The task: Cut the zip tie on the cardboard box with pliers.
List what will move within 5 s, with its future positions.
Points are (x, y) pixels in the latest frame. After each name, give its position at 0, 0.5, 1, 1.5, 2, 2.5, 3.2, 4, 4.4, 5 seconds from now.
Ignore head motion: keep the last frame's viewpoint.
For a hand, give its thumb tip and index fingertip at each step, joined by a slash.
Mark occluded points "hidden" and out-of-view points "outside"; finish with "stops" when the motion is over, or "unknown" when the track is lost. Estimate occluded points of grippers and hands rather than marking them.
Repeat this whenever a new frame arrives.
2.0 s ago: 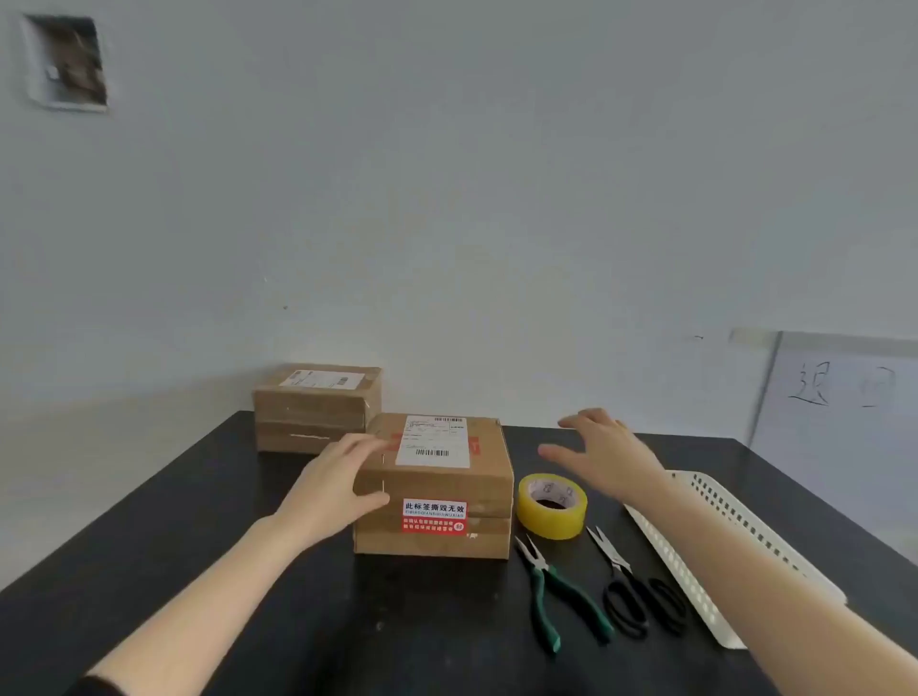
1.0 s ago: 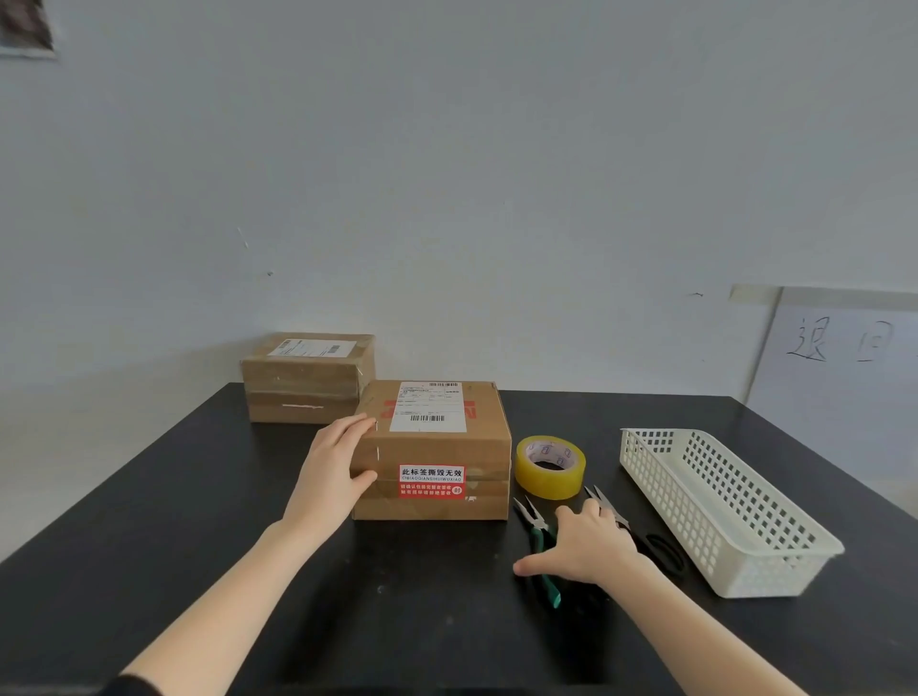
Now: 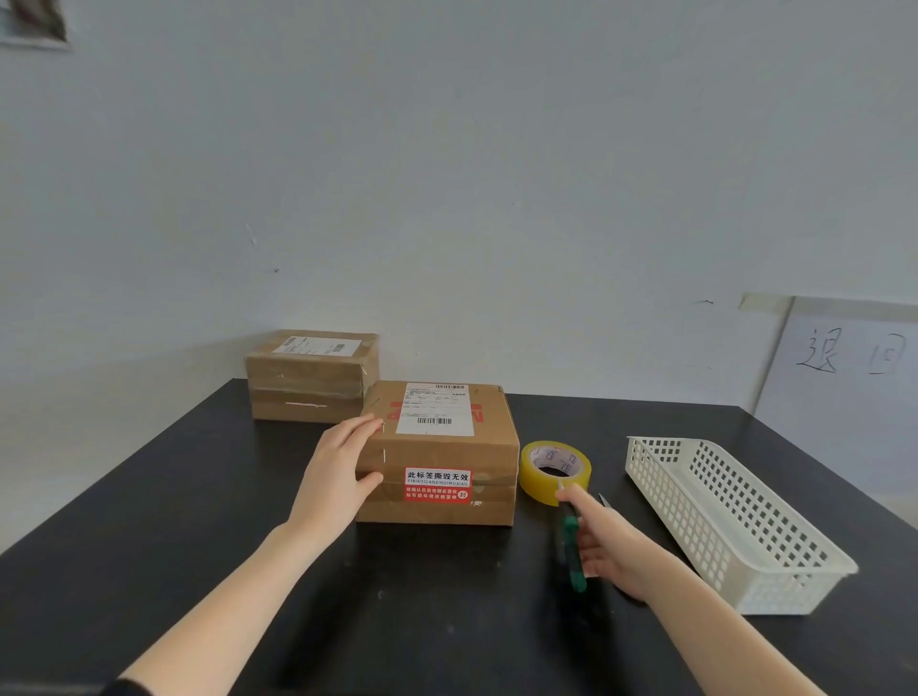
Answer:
green-handled pliers: (571, 534) (558, 457) (514, 396) (461, 421) (431, 424) (427, 428) (427, 424) (426, 425) (428, 424) (436, 406)
right hand: (550, 497)/(554, 534) (560, 450)/(536, 464) (500, 393)/(505, 396) (459, 437)/(464, 418) (436, 436)/(435, 420) (430, 436)/(431, 424) (430, 428)/(437, 426) (431, 436)/(436, 426) (434, 433)/(439, 429) (441, 419)/(441, 416)

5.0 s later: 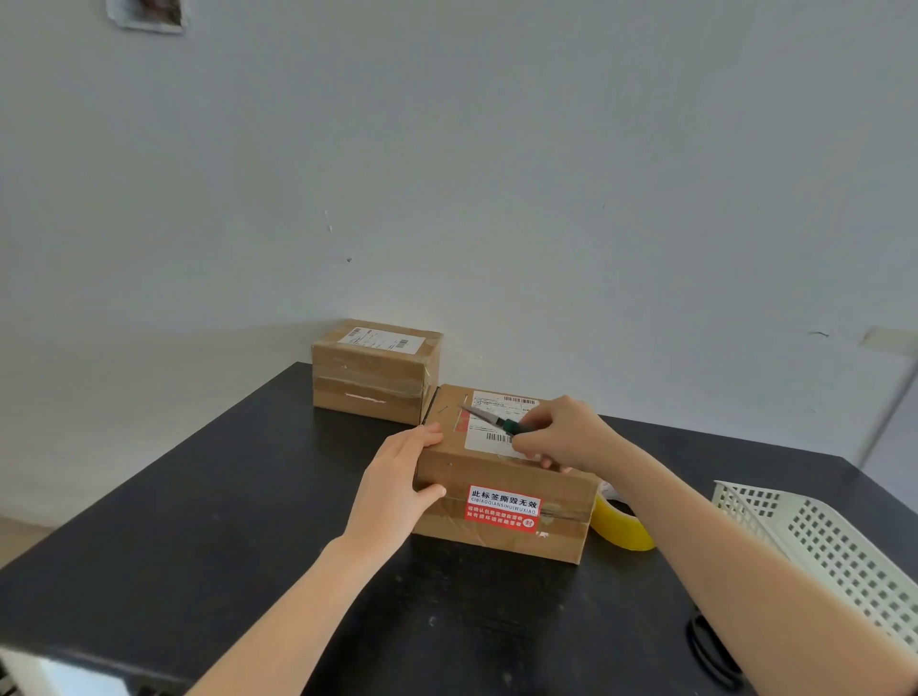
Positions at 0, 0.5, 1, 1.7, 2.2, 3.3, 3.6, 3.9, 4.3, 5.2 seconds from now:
green-handled pliers: (511, 426) (518, 417) (597, 415) (833, 492) outside (883, 522) (779, 478) (679, 446) (565, 420) (482, 418)
thin metal nail: hidden (476, 392) (551, 388) (768, 460) (863, 548) hidden hidden hidden hidden hidden
left hand: (451, 484)/(440, 430) (458, 479)/(445, 428) (507, 453)/(507, 426) (687, 474)/(690, 448) (744, 525)/(747, 502) (677, 494)/(680, 471) (607, 470)/(613, 449) (539, 447)/(540, 429) (458, 437)/(456, 425) (436, 449)/(429, 431)
right hand: (512, 438)/(511, 434) (518, 430)/(518, 428) (599, 428)/(601, 433) (843, 514)/(839, 521) outside (884, 544)/(890, 543) (785, 503)/(786, 499) (682, 465)/(684, 455) (552, 430)/(566, 427) (481, 425)/(489, 417)

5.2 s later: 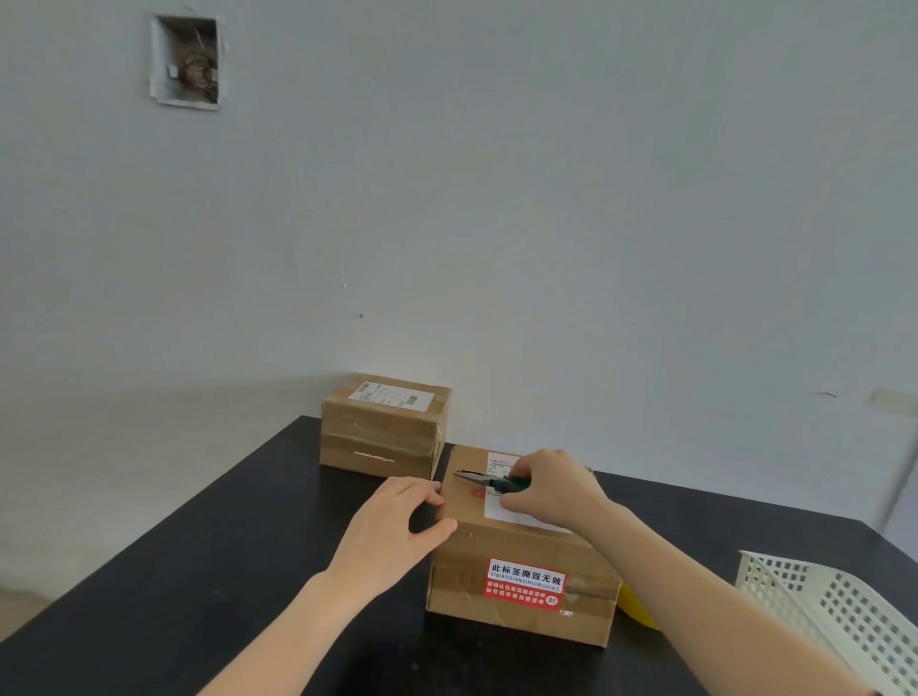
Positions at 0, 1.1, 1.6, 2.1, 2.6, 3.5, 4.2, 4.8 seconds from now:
green-handled pliers: (501, 484) (504, 485) (505, 485) (516, 465) (526, 458) (718, 490) outside outside
thin metal nail: hidden hidden (455, 475) (468, 444) (477, 435) (657, 463) (888, 577) outside
left hand: (456, 520)/(447, 499) (457, 519)/(446, 502) (458, 519)/(446, 501) (459, 521)/(447, 503) (463, 520)/(450, 507) (603, 510)/(590, 499) (785, 597)/(772, 584) (774, 596)/(761, 582)
right hand: (500, 491)/(507, 482) (504, 486)/(504, 487) (499, 483)/(502, 476) (513, 469)/(513, 463) (523, 465)/(520, 467) (720, 503)/(729, 522) outside outside

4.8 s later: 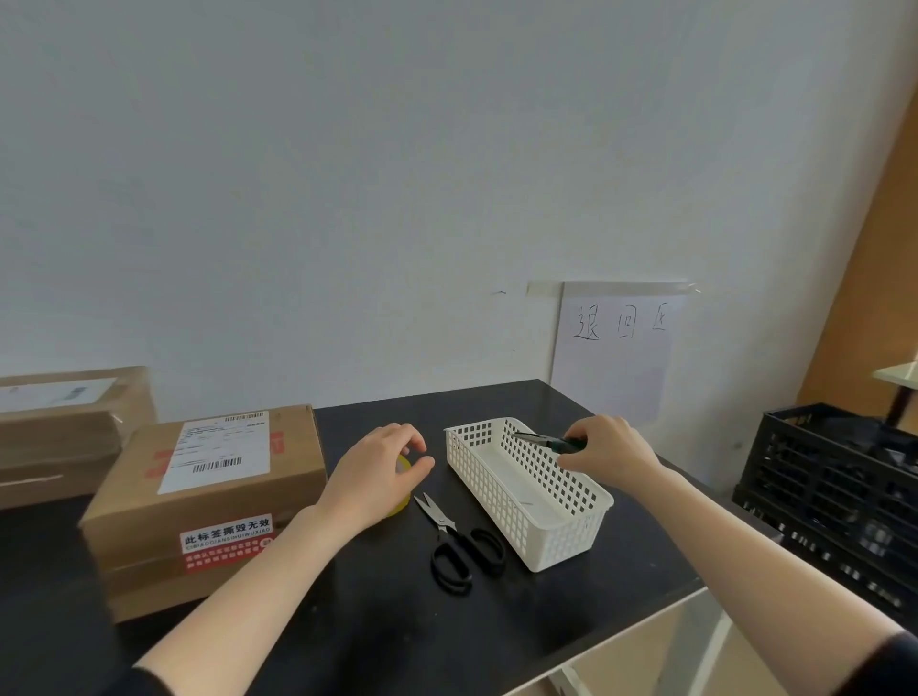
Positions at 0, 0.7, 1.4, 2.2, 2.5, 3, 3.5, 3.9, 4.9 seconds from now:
green-handled pliers: (559, 445) (509, 412) (367, 404) (297, 423) (307, 423) (313, 409) (298, 410) (303, 421) (321, 442)
cardboard box with red sticker: (209, 505) (209, 505) (209, 505) (209, 505) (206, 502) (194, 510) (157, 533) (173, 531) (184, 521)
left hand: (432, 454)/(426, 448) (367, 444)/(362, 431) (227, 453)/(224, 440) (174, 468)/(178, 457) (173, 469)/(177, 456) (152, 473)/(166, 455) (114, 453)/(62, 440) (146, 491)/(101, 471) (177, 473)/(166, 432)
right hand: (563, 459)/(564, 456) (509, 424)/(509, 422) (367, 416)/(373, 413) (283, 429)/(300, 429) (302, 423)/(320, 425) (305, 411)/(323, 417) (293, 414)/(309, 426) (289, 419)/(301, 435) (303, 431)/(307, 450)

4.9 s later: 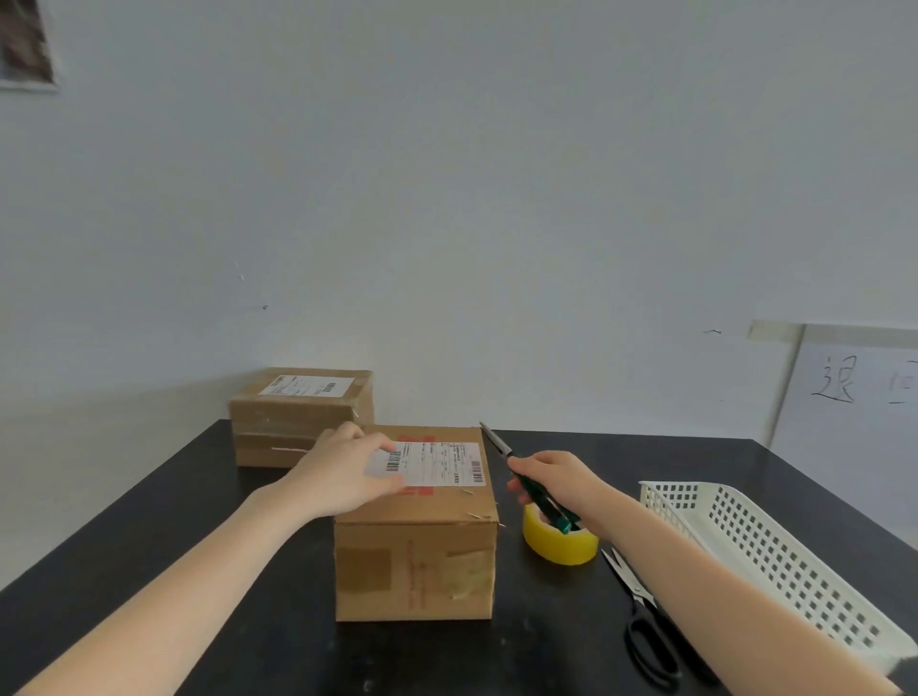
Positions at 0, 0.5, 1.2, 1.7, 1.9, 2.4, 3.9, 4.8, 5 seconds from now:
green-handled pliers: (522, 472) (484, 447) (491, 474) (484, 473) (491, 465) (498, 477) (452, 482) (454, 471) (457, 461)
cardboard box with red sticker: (416, 522) (421, 522) (427, 516) (436, 519) (436, 516) (448, 516) stops
thin metal nail: hidden hidden (421, 526) (421, 526) (421, 526) (421, 526) (388, 486) (394, 478) (396, 465)
left hand: (409, 475)/(401, 436) (409, 532)/(429, 473) (341, 485)/(402, 468) (352, 458)/(354, 446) (364, 473)/(364, 456) (376, 462)/(371, 444) (380, 463)/(376, 450) stops
right hand: (508, 458)/(508, 476) (473, 454)/(481, 446) (477, 482)/(481, 468) (475, 481)/(478, 470) (480, 470)/(497, 461) (486, 482)/(497, 468) (450, 485)/(459, 477) (453, 471)/(463, 476) (453, 462)/(463, 466)

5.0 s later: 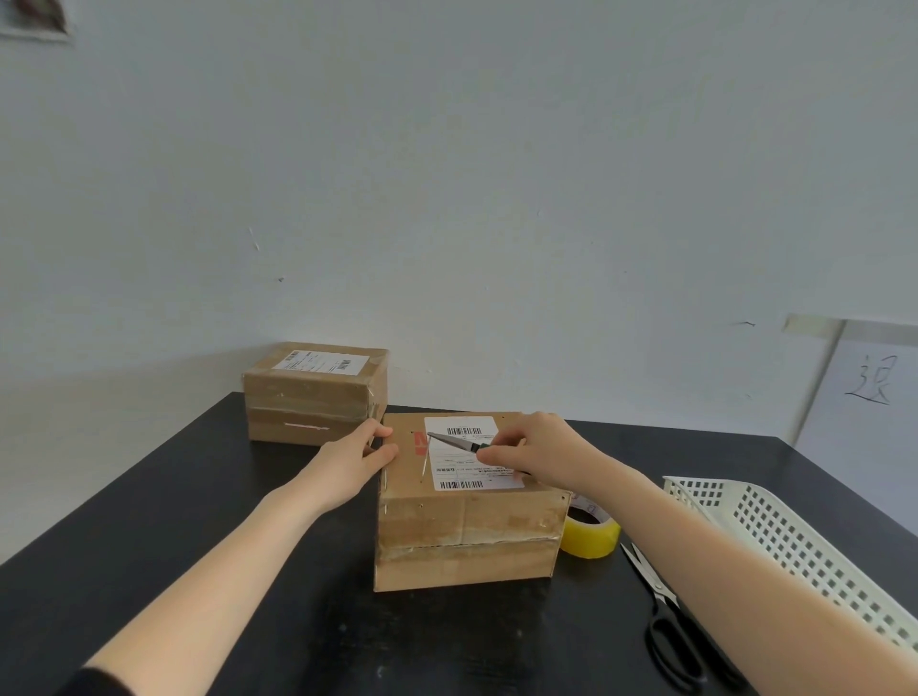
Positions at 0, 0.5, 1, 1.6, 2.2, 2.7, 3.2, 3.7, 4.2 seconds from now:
green-handled pliers: (478, 448) (485, 441) (560, 428) (722, 456) (893, 525) outside outside outside (885, 519)
thin metal nail: (426, 453) (434, 440) (518, 421) (700, 459) (887, 521) outside hidden hidden hidden
left hand: (396, 446)/(392, 431) (397, 444)/(391, 430) (399, 448)/(393, 431) (495, 422)/(500, 428) (618, 455)/(625, 459) (652, 476)/(662, 479) (652, 481)/(664, 485) (650, 477)/(659, 482) (598, 453)/(605, 456)
right hand: (474, 449)/(483, 452) (481, 442)/(488, 452) (553, 426)/(560, 441) (718, 455)/(730, 479) (886, 520)/(911, 551) outside outside outside (878, 519)/(895, 547)

